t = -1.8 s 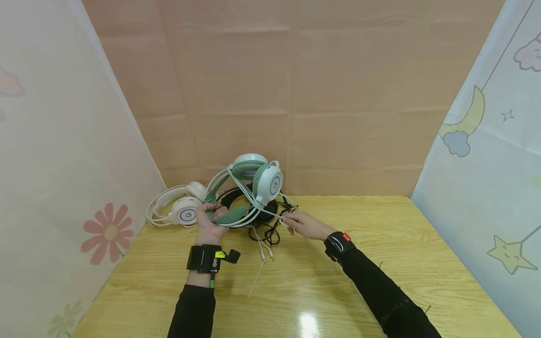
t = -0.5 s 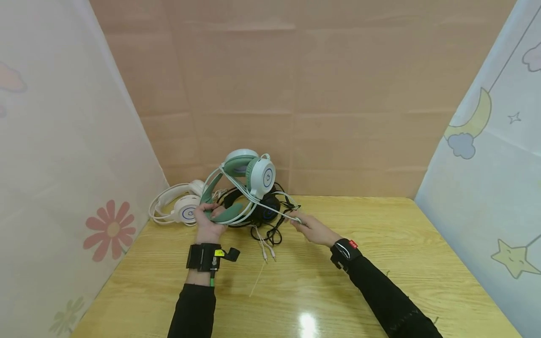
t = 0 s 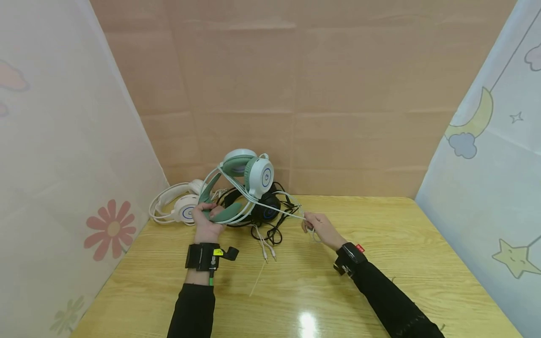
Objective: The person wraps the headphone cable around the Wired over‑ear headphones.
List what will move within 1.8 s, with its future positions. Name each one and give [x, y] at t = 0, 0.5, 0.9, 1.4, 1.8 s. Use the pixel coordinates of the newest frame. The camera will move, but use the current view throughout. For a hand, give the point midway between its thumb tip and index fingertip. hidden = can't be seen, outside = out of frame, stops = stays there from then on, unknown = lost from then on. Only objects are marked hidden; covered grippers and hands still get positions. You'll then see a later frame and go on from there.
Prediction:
mint green and white wired headphones: [238, 187] [241, 185] [253, 190] [260, 197] [262, 204]
left hand: [212, 209] [216, 208] [224, 205] [231, 207] [231, 208]
right hand: [311, 225] [301, 231] [296, 228] [298, 214] [306, 202]

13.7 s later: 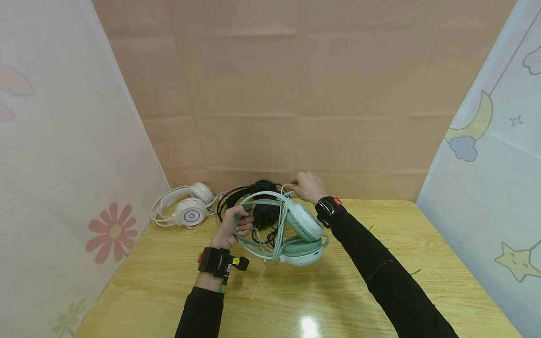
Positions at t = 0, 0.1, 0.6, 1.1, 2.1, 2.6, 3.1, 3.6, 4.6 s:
mint green and white wired headphones: hidden [280, 229] [279, 226] [276, 225] [272, 221] [268, 217] [263, 213] [257, 208] [249, 198]

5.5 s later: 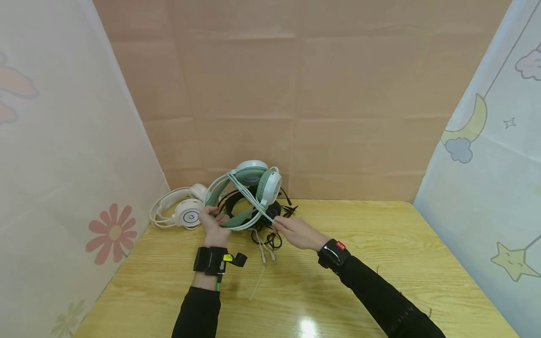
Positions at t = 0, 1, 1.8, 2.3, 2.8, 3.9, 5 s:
mint green and white wired headphones: [245, 194] [246, 193] [255, 194] [259, 195] [259, 195] [275, 205] [308, 197]
left hand: [216, 214] [219, 214] [228, 213] [231, 214] [231, 215] [253, 213] [254, 206]
right hand: [278, 231] [279, 231] [274, 222] [272, 218] [279, 212] [289, 219] [321, 213]

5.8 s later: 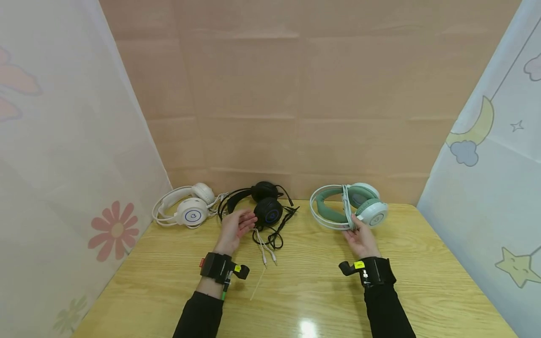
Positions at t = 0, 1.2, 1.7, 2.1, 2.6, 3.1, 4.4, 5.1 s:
mint green and white wired headphones: [348, 207] [385, 219] stops
black wired headphones: [258, 205] [258, 205] [258, 205] [258, 205] [258, 205] [256, 204] [288, 207] [286, 205]
left hand: [251, 211] [249, 211] [241, 210] [237, 212] [247, 224] [247, 229] [277, 234] [264, 211]
right hand: [357, 216] [400, 230] [429, 230] [415, 215] [346, 215] [305, 224] [311, 211] [313, 209]

